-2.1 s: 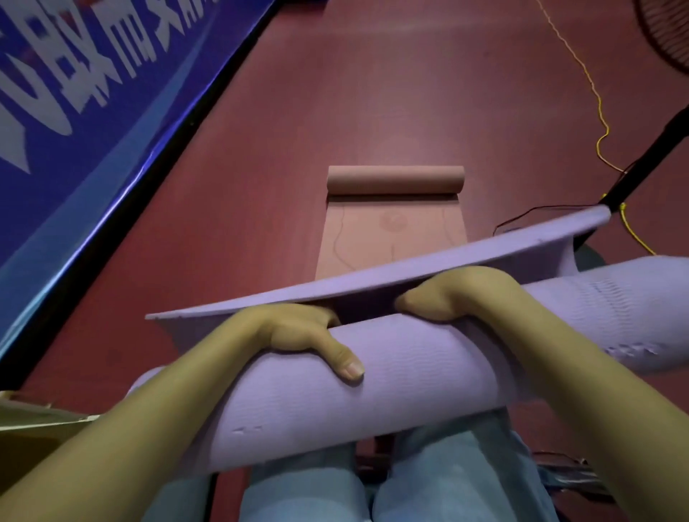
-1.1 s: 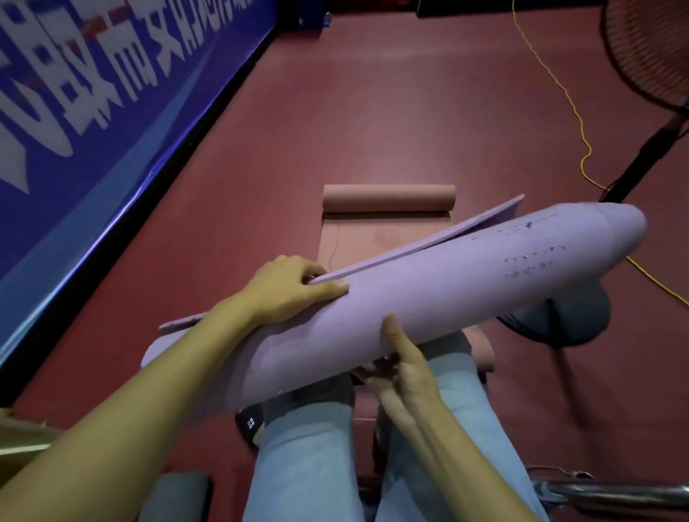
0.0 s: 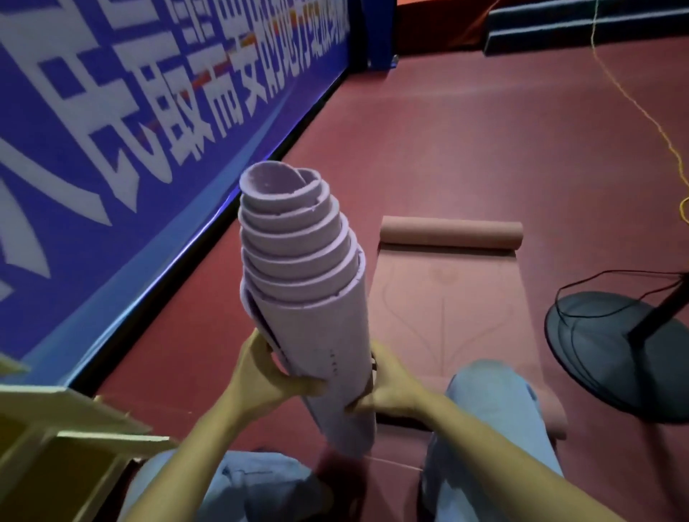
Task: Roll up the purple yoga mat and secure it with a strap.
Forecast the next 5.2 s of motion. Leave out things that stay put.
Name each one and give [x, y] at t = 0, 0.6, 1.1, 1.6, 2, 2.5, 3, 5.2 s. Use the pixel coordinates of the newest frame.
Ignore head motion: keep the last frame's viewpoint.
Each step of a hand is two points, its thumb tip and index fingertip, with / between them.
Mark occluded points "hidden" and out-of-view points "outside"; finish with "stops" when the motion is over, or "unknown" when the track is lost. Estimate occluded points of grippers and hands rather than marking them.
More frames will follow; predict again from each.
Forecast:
purple yoga mat: [318, 328] [320, 394] [308, 410] [303, 395] [308, 374] [291, 355] [251, 338] [175, 366]
left hand: [322, 384]/[299, 331] [328, 413]/[298, 334] [318, 422]/[260, 332] [316, 416]/[273, 336] [328, 419]/[278, 338] [291, 376]/[257, 324] [200, 487]/[199, 476] outside
right hand: [351, 412]/[346, 336] [271, 375]/[270, 297] [258, 385]/[251, 320] [269, 379]/[265, 344] [254, 375]/[258, 327] [286, 378]/[288, 334] [237, 359]/[252, 339] [175, 393]/[183, 373]

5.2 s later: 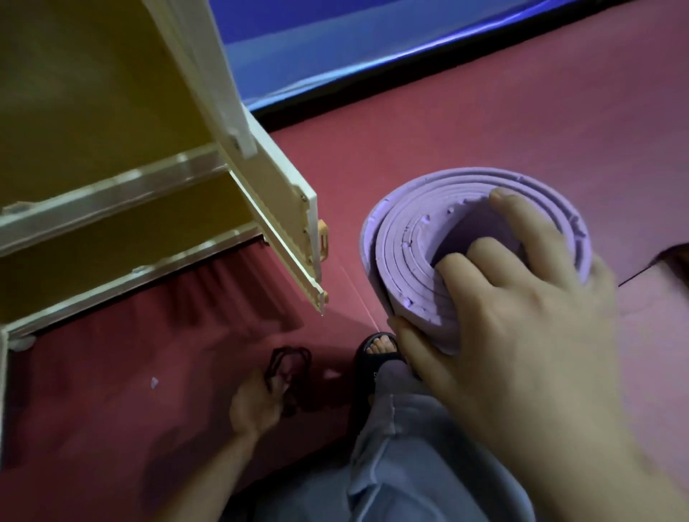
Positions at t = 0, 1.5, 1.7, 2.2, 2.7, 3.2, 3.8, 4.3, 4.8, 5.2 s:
purple yoga mat: [458, 280] [607, 476] [612, 475] outside [664, 494] [678, 498] [521, 355] [558, 392] hidden hidden
black elastic strap: [289, 371] hidden hidden hidden hidden hidden outside outside hidden hidden
left hand: [275, 374]/[267, 384] outside/[629, 477] [579, 519]/[642, 470] [503, 376]/[548, 287] [601, 452]/outside outside/[677, 402] [449, 343]/[437, 327] [533, 504]/[491, 435] outside unknown
right hand: [440, 338]/[485, 328] outside/[642, 492] outside/[659, 505] outside outside outside [626, 437]/[665, 470] [547, 505]/[557, 409] outside unknown

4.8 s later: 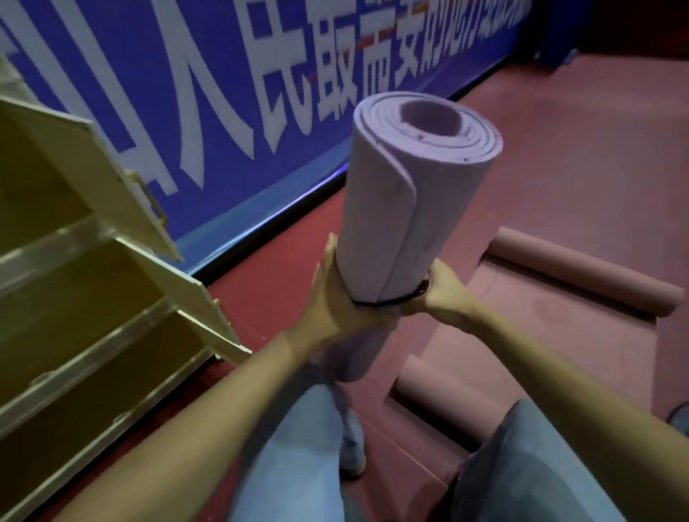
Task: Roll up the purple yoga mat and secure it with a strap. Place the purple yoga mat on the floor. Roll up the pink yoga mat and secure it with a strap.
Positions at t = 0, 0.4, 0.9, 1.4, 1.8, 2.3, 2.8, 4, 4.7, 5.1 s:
purple yoga mat: [393, 237] [382, 304] [187, 490] outside outside outside [286, 407] stops
black elastic strap: [390, 301] [338, 397] outside outside [179, 514] [193, 489] [178, 429] hidden hidden hidden
pink yoga mat: [554, 339] [554, 339] [554, 339] [554, 339] [554, 339] [554, 339] [554, 339] [543, 330] [578, 329] [594, 340]
left hand: [397, 317]/[335, 231] [386, 380]/[326, 228] [237, 521]/[188, 425] outside/[198, 492] outside/[242, 508] [250, 479]/[238, 467] [358, 315]/[358, 322] [450, 410]/[452, 400] [457, 359]/[478, 343] [423, 331]/[454, 310]
right hand: [394, 315]/[397, 260] [371, 379]/[358, 330] [326, 410]/[333, 410] [311, 377]/[315, 374] [320, 351]/[318, 359] [361, 329]/[348, 338] [428, 343]/[424, 349] [517, 377]/[518, 382] [531, 394]/[552, 382] [571, 424]/[607, 405]

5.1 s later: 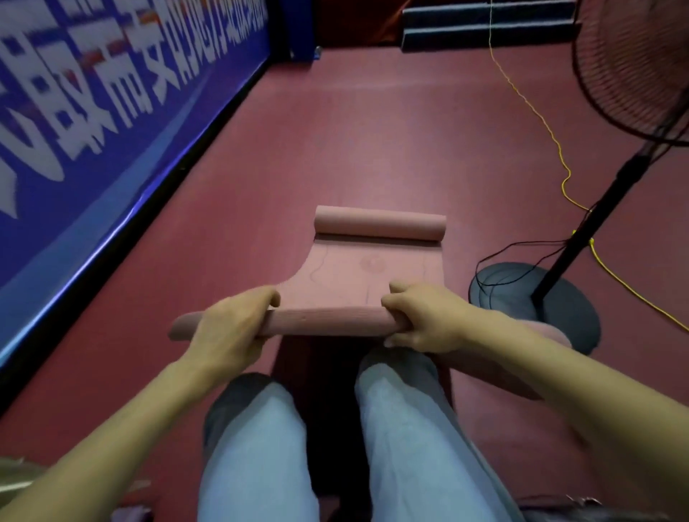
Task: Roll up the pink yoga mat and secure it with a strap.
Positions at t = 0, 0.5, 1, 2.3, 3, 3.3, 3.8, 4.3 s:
pink yoga mat: [371, 280] [373, 336] [378, 333] [374, 322] [374, 315] [377, 315] [380, 331] [382, 332]
left hand: [257, 341]/[271, 308] [286, 431]/[261, 450] [304, 428]/[288, 421] [301, 399]/[300, 402] [323, 411]/[305, 398] [310, 384]/[306, 389] [312, 407]/[300, 411] [318, 400]/[301, 412]
right hand: [388, 349]/[399, 322] [440, 403]/[424, 388] [436, 415]/[437, 402] [432, 397]/[434, 377] [437, 388]/[433, 379] [431, 373]/[430, 370] [445, 421]/[451, 414] [440, 433]/[450, 410]

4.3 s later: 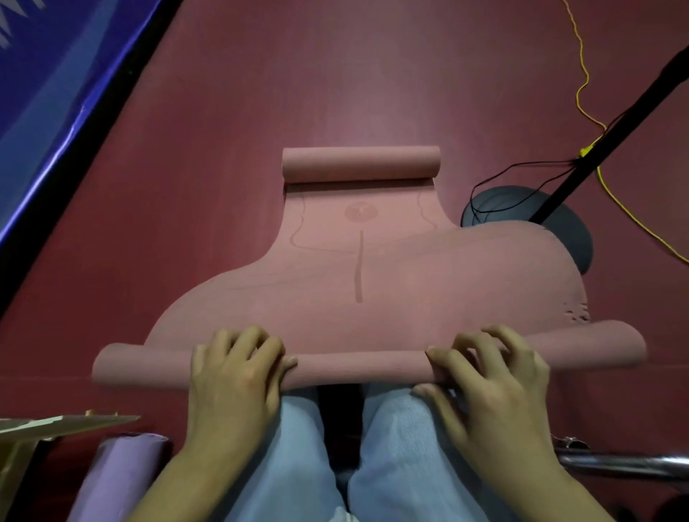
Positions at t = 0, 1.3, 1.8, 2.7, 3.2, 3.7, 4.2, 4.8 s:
pink yoga mat: [361, 280] [359, 250] [362, 247] [357, 277] [353, 264] [351, 264] [350, 246] [349, 253]
left hand: [288, 354]/[271, 365] [288, 325]/[276, 322] [296, 344]/[276, 313] [281, 389]/[275, 336] [295, 329]/[287, 303] [303, 357]/[294, 288] [305, 345]/[283, 292] [285, 308]/[293, 285]
right hand: [425, 386]/[437, 361] [417, 295]/[422, 291] [388, 309]/[419, 296] [406, 335]/[415, 315] [388, 320]/[405, 299] [379, 317]/[395, 286] [375, 260]/[393, 248] [378, 313]/[398, 273]

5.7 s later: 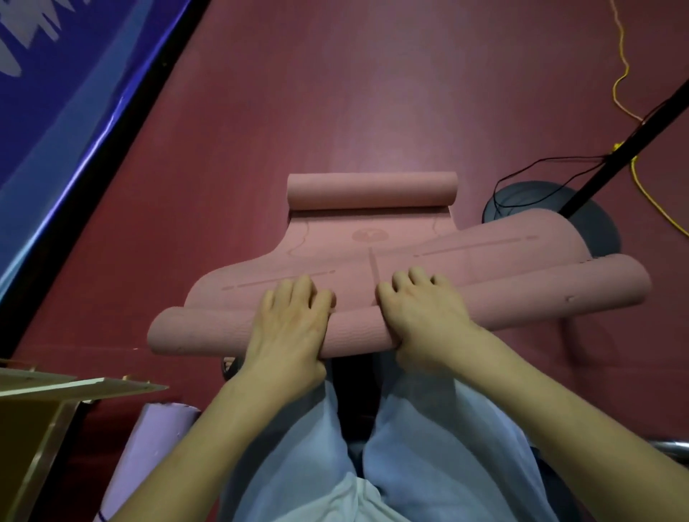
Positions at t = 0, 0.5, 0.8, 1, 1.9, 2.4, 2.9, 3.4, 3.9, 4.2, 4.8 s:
pink yoga mat: [374, 274] [367, 261] [366, 258] [365, 253] [362, 244] [361, 249] [374, 284] [369, 275] [367, 266] [366, 260] [367, 253]
left hand: [304, 359]/[321, 314] [318, 347]/[322, 304] [339, 371]/[326, 308] [352, 330]/[331, 282] [337, 326]/[320, 279] [319, 302]/[327, 279] [332, 364]/[343, 337] [319, 360]/[333, 322] [343, 334]/[351, 289] [346, 326]/[344, 270] [334, 332]/[332, 280]
right hand: [398, 340]/[383, 294] [395, 323]/[383, 270] [398, 340]/[393, 299] [404, 315]/[390, 289] [386, 279]/[374, 261] [405, 322]/[382, 276] [401, 371]/[375, 318] [394, 354]/[378, 316] [399, 344]/[380, 288] [388, 322]/[367, 275] [389, 306]/[368, 271]

